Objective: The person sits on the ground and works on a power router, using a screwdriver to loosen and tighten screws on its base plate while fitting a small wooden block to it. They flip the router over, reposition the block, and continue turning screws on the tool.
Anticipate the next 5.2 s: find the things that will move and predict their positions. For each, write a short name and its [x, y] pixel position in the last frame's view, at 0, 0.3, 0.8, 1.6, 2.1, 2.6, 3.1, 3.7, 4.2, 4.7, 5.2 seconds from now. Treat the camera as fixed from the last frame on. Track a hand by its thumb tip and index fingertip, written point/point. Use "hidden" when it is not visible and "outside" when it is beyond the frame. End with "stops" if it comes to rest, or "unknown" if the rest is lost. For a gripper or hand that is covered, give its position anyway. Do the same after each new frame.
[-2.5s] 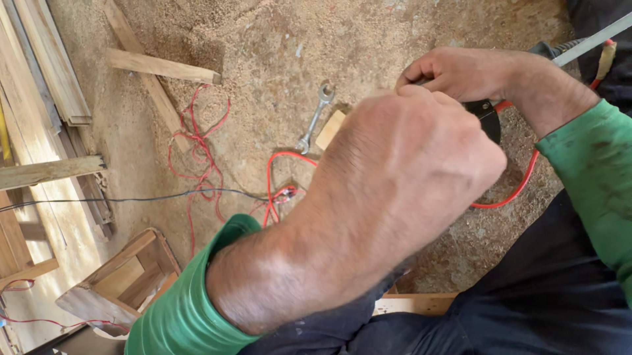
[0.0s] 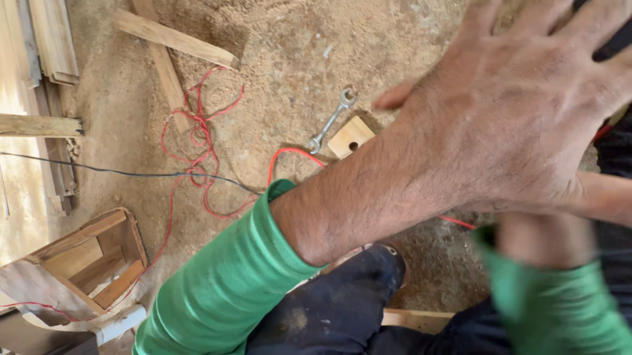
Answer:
black and yellow power router: hidden hidden hidden hidden [475, 190] [475, 190] [475, 190] [475, 190] [456, 176] [445, 168] [444, 167]

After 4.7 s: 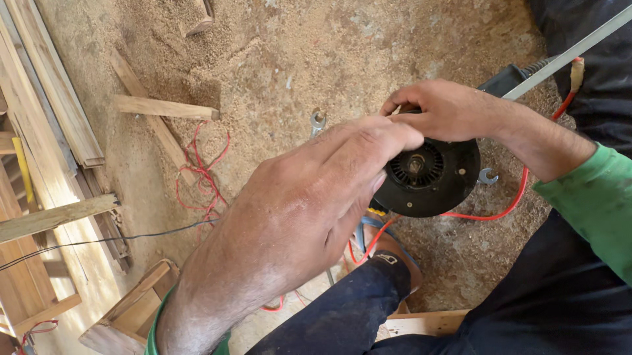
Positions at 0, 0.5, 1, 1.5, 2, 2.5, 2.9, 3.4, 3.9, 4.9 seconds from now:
green-handled screwdriver with yellow shaft: hidden [369, 153] [380, 158] [380, 158] [386, 153] [395, 149] [376, 157] [383, 158] [378, 157] [376, 157]
left hand: [380, 185]/[403, 138] [391, 167]/[347, 142] [396, 185]/[351, 175] [396, 203]/[358, 180] [355, 203]/[352, 166] [367, 203]/[383, 155] [393, 182]/[334, 181] [392, 195]/[352, 176] [391, 191]/[349, 172] [361, 189]/[357, 138]
right hand: [390, 124]/[384, 113] [390, 124]/[386, 116] [389, 123]/[388, 115] [390, 122]/[388, 116] [384, 123]/[383, 118] [385, 122]/[384, 117] [386, 123]/[385, 117] [386, 124]/[386, 116] [386, 117]/[394, 111] [386, 117]/[396, 110]

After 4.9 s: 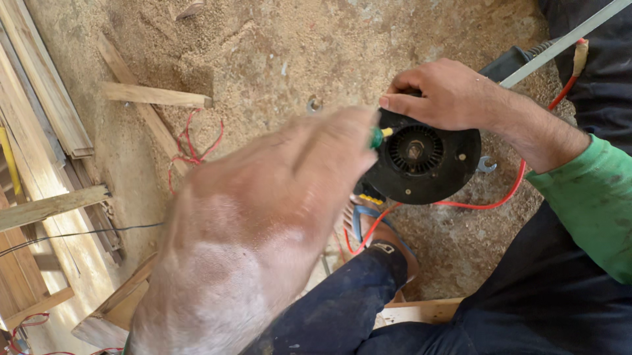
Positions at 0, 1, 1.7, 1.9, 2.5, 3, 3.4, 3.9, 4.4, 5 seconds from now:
green-handled screwdriver with yellow shaft: [377, 137] [366, 117] [359, 116] [352, 124] [348, 142] [354, 144] [384, 130] [370, 128] [356, 144] [312, 168]
left hand: [361, 171]/[358, 117] [360, 188]/[394, 118] [360, 121]/[298, 162] [337, 126]/[317, 92] [321, 166]/[334, 114] [361, 180]/[313, 161] [348, 186]/[363, 136] [336, 180]/[362, 134] [383, 161]/[299, 172] [302, 145]/[251, 139]
right hand: [385, 104]/[395, 97] [389, 105]/[388, 93] [388, 112]/[385, 101] [388, 121]/[382, 106] [387, 122]/[384, 109] [388, 121]/[383, 109] [387, 122]/[383, 110] [387, 118]/[383, 106] [401, 140]/[400, 122] [436, 97]/[430, 82]

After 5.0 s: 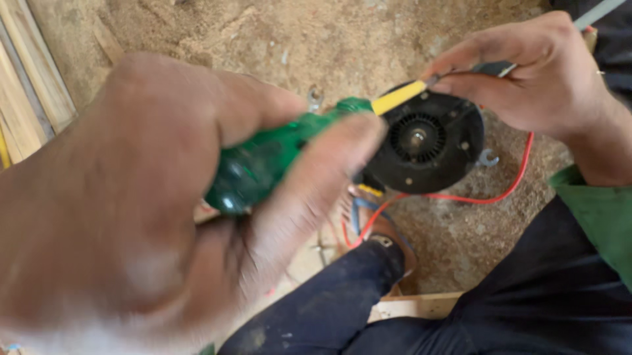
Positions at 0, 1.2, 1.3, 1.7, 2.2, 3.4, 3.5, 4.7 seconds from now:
black and yellow power router: [425, 138] [425, 138] [425, 138] [425, 138] [424, 137] [436, 130] [436, 129] [427, 118]
green-handled screwdriver with yellow shaft: [316, 133] [314, 216] stops
square wooden block with a hole: [337, 130] [337, 130] [337, 130] [337, 130] [336, 141] [423, 141] stops
left hand: [304, 122]/[250, 115] [373, 213]/[356, 205] [339, 202]/[317, 193] [349, 161]/[315, 126] [346, 165]/[321, 131] [419, 193]/[391, 124] [421, 194]/[393, 126] [402, 175]/[417, 153]
right hand: [441, 84]/[435, 69] [452, 174]/[448, 171] [453, 171]/[446, 169] [458, 183]/[445, 172] [454, 189]/[450, 177] [455, 184]/[439, 172] [456, 186]/[441, 173] [468, 154]/[454, 155]

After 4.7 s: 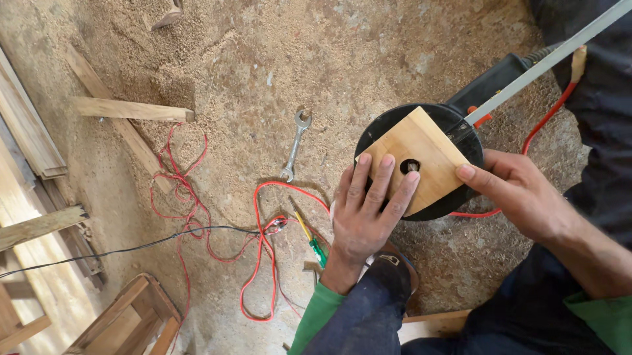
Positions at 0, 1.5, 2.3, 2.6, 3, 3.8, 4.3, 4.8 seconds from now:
black and yellow power router: [431, 161] [359, 151] [376, 148] [379, 145] [378, 142] [383, 149] [377, 150] [378, 151]
square wooden block with a hole: [415, 163] hidden [310, 146] [315, 143] [315, 137] hidden hidden hidden
left hand: [399, 194]/[413, 174] [312, 167]/[291, 159] [327, 163]/[303, 153] [334, 157]/[309, 146] [334, 154]/[309, 143] [318, 172]/[292, 161] stops
right hand: [462, 169]/[447, 169] [472, 186]/[475, 183] [463, 150]/[466, 148] [466, 143]/[470, 140] [465, 153]/[473, 147] [325, 163]/[328, 157] [320, 162]/[322, 156] [319, 162]/[320, 157]

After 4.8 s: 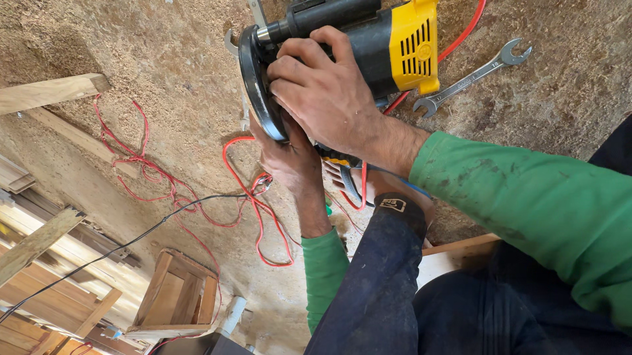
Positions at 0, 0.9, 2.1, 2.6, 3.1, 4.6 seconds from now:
black and yellow power router: [355, 59] [356, 57] [375, 40] [374, 37] [380, 31] [382, 25]
square wooden block with a hole: hidden [248, 92] [264, 73] [286, 67] [298, 55] [304, 42]
left hand: [286, 110]/[254, 103] [292, 104]/[254, 100] [301, 98]/[261, 90] [316, 87]/[273, 80] [330, 83]/[280, 71] [339, 71]/[283, 61]
right hand: [281, 100]/[280, 91] [285, 93]/[278, 80] [297, 79]/[292, 71] [305, 76]/[293, 55] [320, 58]/[313, 54] [363, 115]/[370, 93]

